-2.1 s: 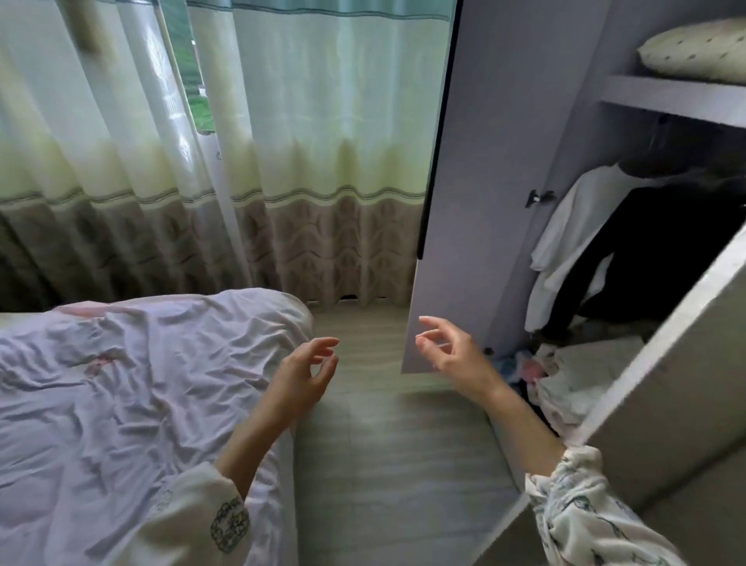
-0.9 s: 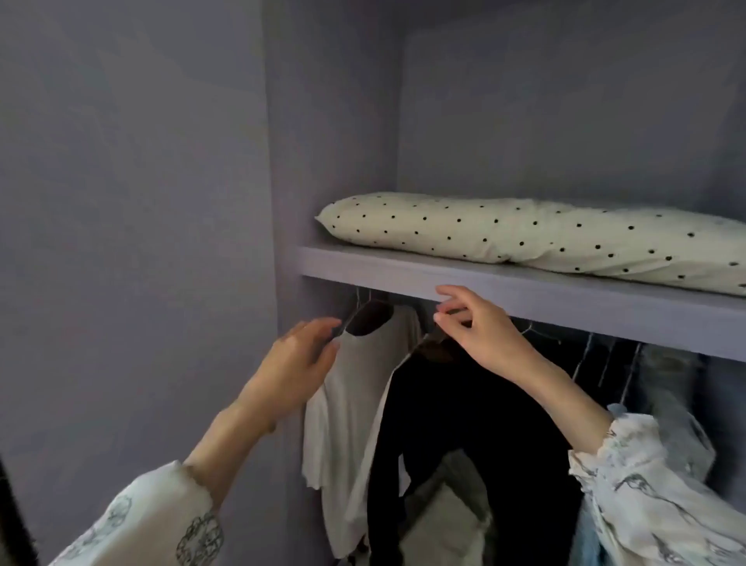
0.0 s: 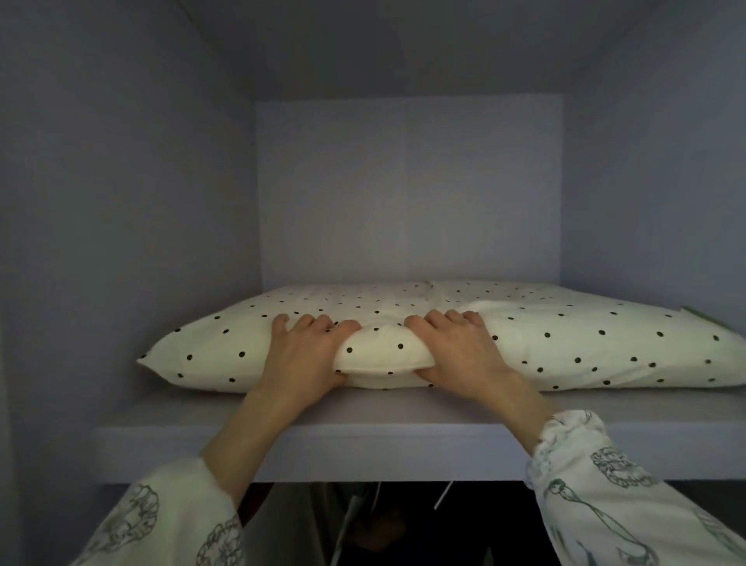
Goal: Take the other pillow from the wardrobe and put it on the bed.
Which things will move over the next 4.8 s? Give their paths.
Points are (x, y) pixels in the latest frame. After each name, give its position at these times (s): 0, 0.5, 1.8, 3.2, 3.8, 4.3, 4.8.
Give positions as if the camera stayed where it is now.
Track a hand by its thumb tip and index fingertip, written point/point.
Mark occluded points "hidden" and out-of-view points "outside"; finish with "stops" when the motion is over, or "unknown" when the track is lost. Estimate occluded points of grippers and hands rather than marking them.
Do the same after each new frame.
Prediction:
cream pillow with black polka dots: (437, 324) (596, 399) outside (638, 549) outside (636, 557) outside
left hand: (350, 366)/(358, 317) (367, 434)/(376, 364) (408, 496)/(397, 404) (378, 384)/(337, 303) (383, 472)/(360, 383) (380, 477)/(352, 404) (383, 455)/(341, 374)
right hand: (413, 363)/(406, 321) (463, 416)/(447, 359) (508, 455)/(505, 366) (484, 405)/(529, 325) (421, 474)/(413, 363) (574, 526)/(565, 439) outside

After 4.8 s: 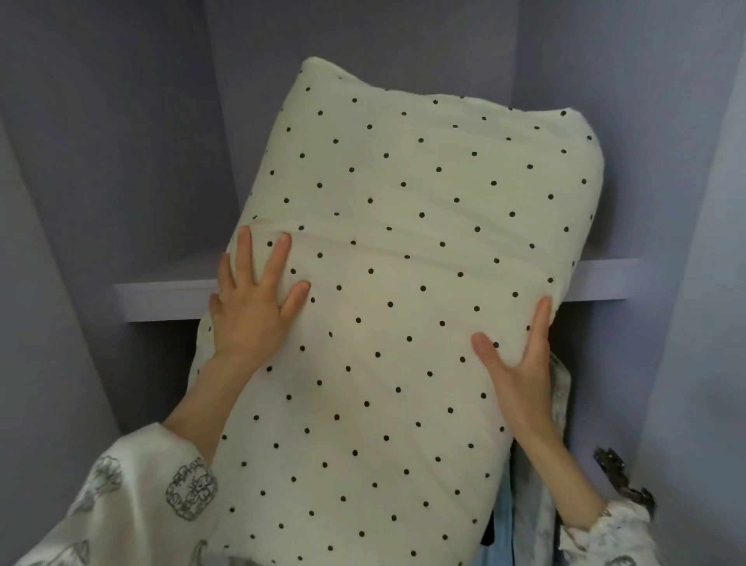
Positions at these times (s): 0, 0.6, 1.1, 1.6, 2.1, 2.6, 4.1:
cream pillow with black polka dots: (390, 327) (373, 389) outside hidden hidden hidden hidden
left hand: (307, 282)/(277, 233) (286, 350)/(208, 282) outside/(80, 493) unknown
right hand: (474, 332)/(545, 290) (462, 365)/(538, 306) (465, 518)/(542, 421) outside unknown

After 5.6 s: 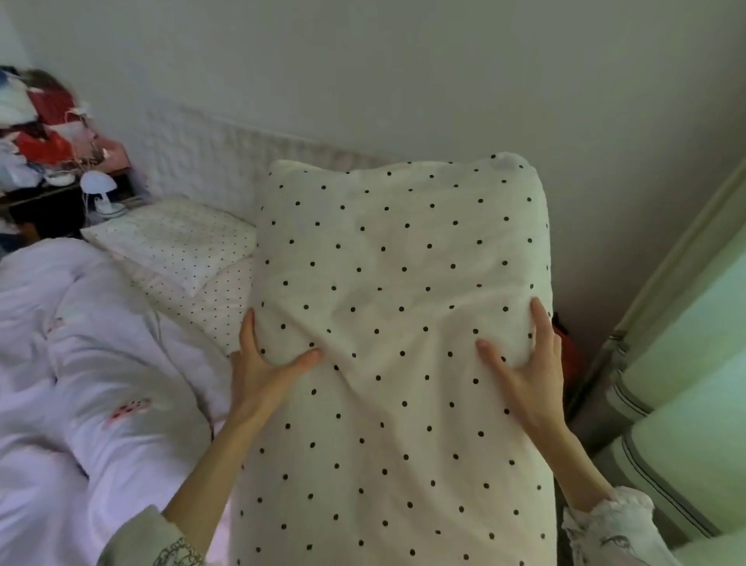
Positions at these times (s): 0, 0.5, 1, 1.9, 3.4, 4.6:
cream pillow with black polka dots: (399, 373) (377, 270) (332, 256) (318, 287) (313, 279) (326, 278)
left hand: (320, 348)/(249, 305) (325, 269)/(266, 265) (297, 265)/(250, 276) (294, 294)/(263, 304) (329, 314)/(302, 335) (347, 314)/(321, 318)
right hand: (478, 339)/(536, 295) (414, 231)/(436, 199) (351, 224)/(357, 200) (321, 259)/(322, 248) (372, 275)/(376, 270) (383, 276)/(385, 275)

